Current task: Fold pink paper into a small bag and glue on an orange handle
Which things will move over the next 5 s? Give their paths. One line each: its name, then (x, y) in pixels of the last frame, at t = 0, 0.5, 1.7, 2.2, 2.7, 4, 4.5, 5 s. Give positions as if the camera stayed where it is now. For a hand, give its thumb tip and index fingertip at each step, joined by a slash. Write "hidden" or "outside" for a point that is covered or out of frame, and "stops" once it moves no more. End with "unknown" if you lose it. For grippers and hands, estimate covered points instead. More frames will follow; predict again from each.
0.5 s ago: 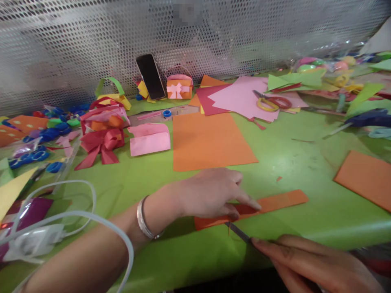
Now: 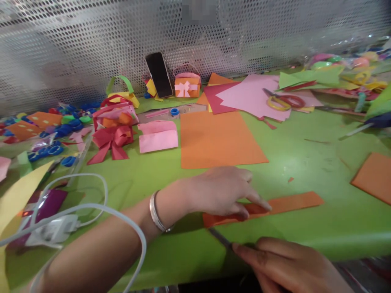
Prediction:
orange paper strip: (264, 208) (259, 207) (222, 170) (219, 113) (221, 136) (198, 172) (188, 193) (187, 197)
small metal knife: hidden (344, 162) (281, 155) stops
blue glue gun: (379, 121) (379, 121) hidden hidden hidden outside (269, 118) (258, 135)
left hand: (249, 217)/(268, 209) (247, 218)/(265, 208) (208, 176)/(209, 184) (161, 125)/(170, 135) (211, 134)/(209, 142) (223, 158)/(212, 156) (214, 152)/(209, 151) (214, 158)/(216, 151)

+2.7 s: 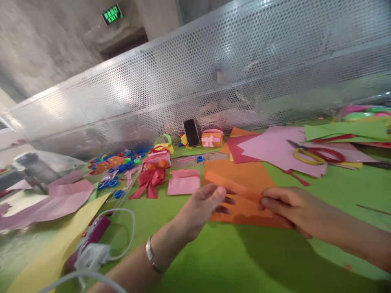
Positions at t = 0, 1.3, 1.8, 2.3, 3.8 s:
orange paper strip: (241, 188) (219, 224) (209, 247) (207, 252) (186, 252)
blue glue gun: hidden outside (291, 176) (284, 192) (272, 215)
left hand: (229, 188)/(229, 192) (243, 213)/(234, 207) (236, 204)/(232, 200) (237, 210)/(239, 202) (233, 206)/(231, 207)
right hand: (256, 199)/(264, 215) outside (283, 184)/(275, 192) (274, 203)/(270, 204) (290, 199)/(269, 201)

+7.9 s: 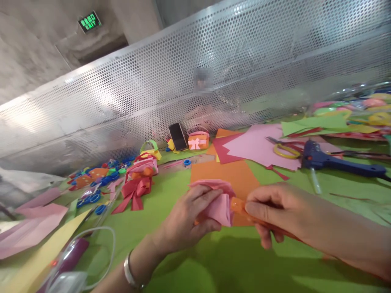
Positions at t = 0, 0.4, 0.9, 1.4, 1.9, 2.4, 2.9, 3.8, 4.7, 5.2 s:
orange paper strip: (281, 230) (269, 225) (253, 229) (247, 221) (280, 227) (325, 235) outside (376, 249) hidden hidden
folded pink paper bag: (217, 203) (219, 205) (225, 213) (223, 209) (226, 209) (226, 208) (225, 211) (223, 206) (223, 205) (227, 190)
left hand: (225, 229)/(226, 190) (228, 233)/(230, 194) (235, 245)/(233, 200) (234, 233)/(232, 199) (236, 236)/(237, 204) (236, 232)/(236, 205) (236, 226)/(241, 211) (232, 227)/(245, 198) (228, 227)/(243, 206) (239, 215)/(249, 203)
right hand: (236, 209)/(255, 228) (237, 211)/(247, 223) (239, 221)/(245, 231) (239, 214)/(241, 225) (244, 222)/(246, 229) (243, 222)/(240, 220) (249, 224)/(252, 231) (243, 228)/(249, 239) unknown

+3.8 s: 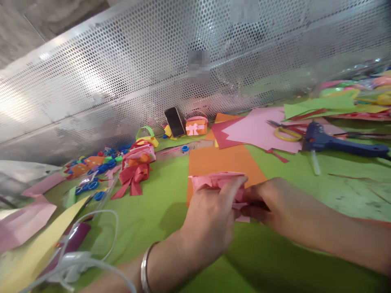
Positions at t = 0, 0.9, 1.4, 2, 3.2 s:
orange paper strip: (370, 223) hidden hidden (317, 216) (234, 152)
folded pink paper bag: (221, 189) (221, 188) (226, 173) (226, 161) (220, 169)
left hand: (229, 208)/(244, 180) (225, 208)/(241, 188) (237, 197)/(248, 185) (228, 177)/(232, 169) (237, 199)/(237, 189)

